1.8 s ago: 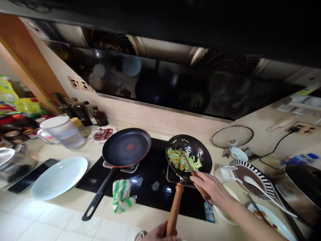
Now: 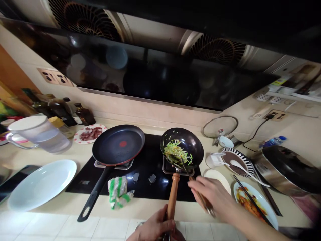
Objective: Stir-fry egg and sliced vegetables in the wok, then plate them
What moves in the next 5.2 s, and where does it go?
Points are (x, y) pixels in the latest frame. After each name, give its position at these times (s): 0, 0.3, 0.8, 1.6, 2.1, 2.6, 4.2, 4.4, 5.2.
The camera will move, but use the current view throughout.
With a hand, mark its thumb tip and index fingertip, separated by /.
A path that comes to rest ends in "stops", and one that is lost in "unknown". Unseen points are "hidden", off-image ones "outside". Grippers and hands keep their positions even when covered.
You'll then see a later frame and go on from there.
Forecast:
metal ladle with wooden handle: (192, 179) (209, 150) (198, 143) (199, 166) (197, 168) (208, 157) (205, 143) (203, 141) (199, 159)
sliced green vegetables with egg: (177, 153) (178, 147) (175, 145) (180, 152) (180, 148) (181, 150) (180, 148) (180, 148) (185, 153)
left hand: (176, 220)/(176, 211) (174, 221)/(177, 209) (173, 221)/(173, 206) (174, 222)/(175, 208) (174, 220)/(175, 205) (174, 219)/(176, 206) (177, 212)/(175, 202) (175, 211)/(174, 203) (175, 211)/(172, 204)
right hand: (201, 191)/(192, 188) (211, 143)/(209, 146) (210, 141)/(206, 141) (208, 178)/(200, 176) (210, 190)/(201, 184) (216, 163)/(215, 162) (208, 143)/(205, 143) (209, 141)/(206, 142) (202, 158)/(197, 161)

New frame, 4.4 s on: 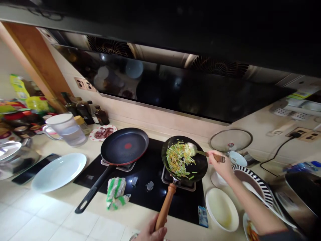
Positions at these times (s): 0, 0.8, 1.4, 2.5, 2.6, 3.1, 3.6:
metal ladle with wooden handle: (205, 154) (194, 173) (216, 158) (201, 183) (198, 187) (208, 152) (204, 156)
right hand: (211, 155)/(208, 156) (198, 173)/(192, 175) (214, 153)/(213, 156) unknown

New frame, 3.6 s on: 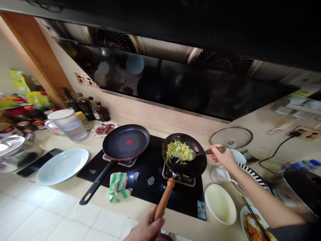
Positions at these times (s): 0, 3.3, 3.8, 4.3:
metal ladle with wooden handle: (205, 153) (177, 170) stops
clear water pitcher with white lid: (70, 125) hidden hidden (90, 134)
right hand: (212, 148)/(210, 150) (150, 180)/(155, 178) (149, 180)/(153, 180) (147, 193)/(149, 195)

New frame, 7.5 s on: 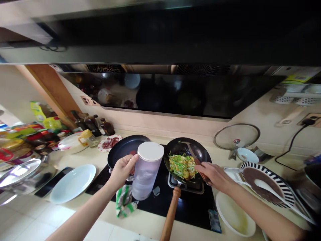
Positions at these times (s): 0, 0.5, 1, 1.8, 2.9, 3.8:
metal ladle with wooden handle: (197, 161) (187, 147) (202, 156) (209, 151) (222, 177) (220, 185)
clear water pitcher with white lid: (147, 170) (146, 171) (141, 171) (147, 172) (159, 174) (154, 173)
sliced green vegetables with egg: (183, 167) (185, 166) (187, 163) (185, 159) (193, 159) (193, 159)
left hand: (138, 155)/(132, 168) (134, 159)/(129, 171) (128, 162)/(124, 175) (136, 161)/(129, 176) (178, 159)/(166, 163) (170, 157)/(160, 161)
right hand: (209, 178)/(195, 174) (192, 142)/(191, 144) (207, 160)/(202, 162) (208, 144)/(210, 150) (242, 172)/(234, 174) (237, 188)/(229, 186)

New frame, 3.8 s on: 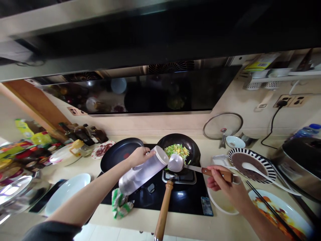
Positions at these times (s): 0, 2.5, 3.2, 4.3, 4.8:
metal ladle with wooden handle: (201, 170) (170, 152) (190, 147) (186, 149) (190, 149)
clear water pitcher with white lid: (144, 170) (66, 157) stops
sliced green vegetables with egg: (177, 152) (160, 154) (170, 157) (167, 158) (168, 155)
right hand: (211, 169)/(208, 170) (170, 154)/(172, 153) (199, 142)/(197, 143) (184, 136)/(186, 142) (194, 140)/(193, 144)

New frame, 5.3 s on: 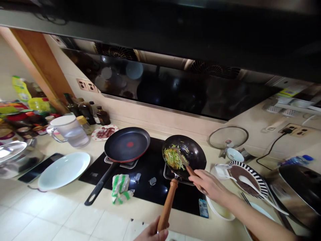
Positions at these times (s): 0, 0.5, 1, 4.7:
metal ladle with wooden handle: (189, 169) (198, 153) (208, 149) (200, 176)
sliced green vegetables with egg: (175, 158) (177, 156) (178, 154) (185, 158)
left hand: (165, 229)/(169, 220) (167, 234)/(169, 225) outside/(169, 226) unknown
right hand: (199, 178)/(191, 178) (204, 153)/(200, 154) (211, 147)/(208, 146) (223, 210)/(217, 197)

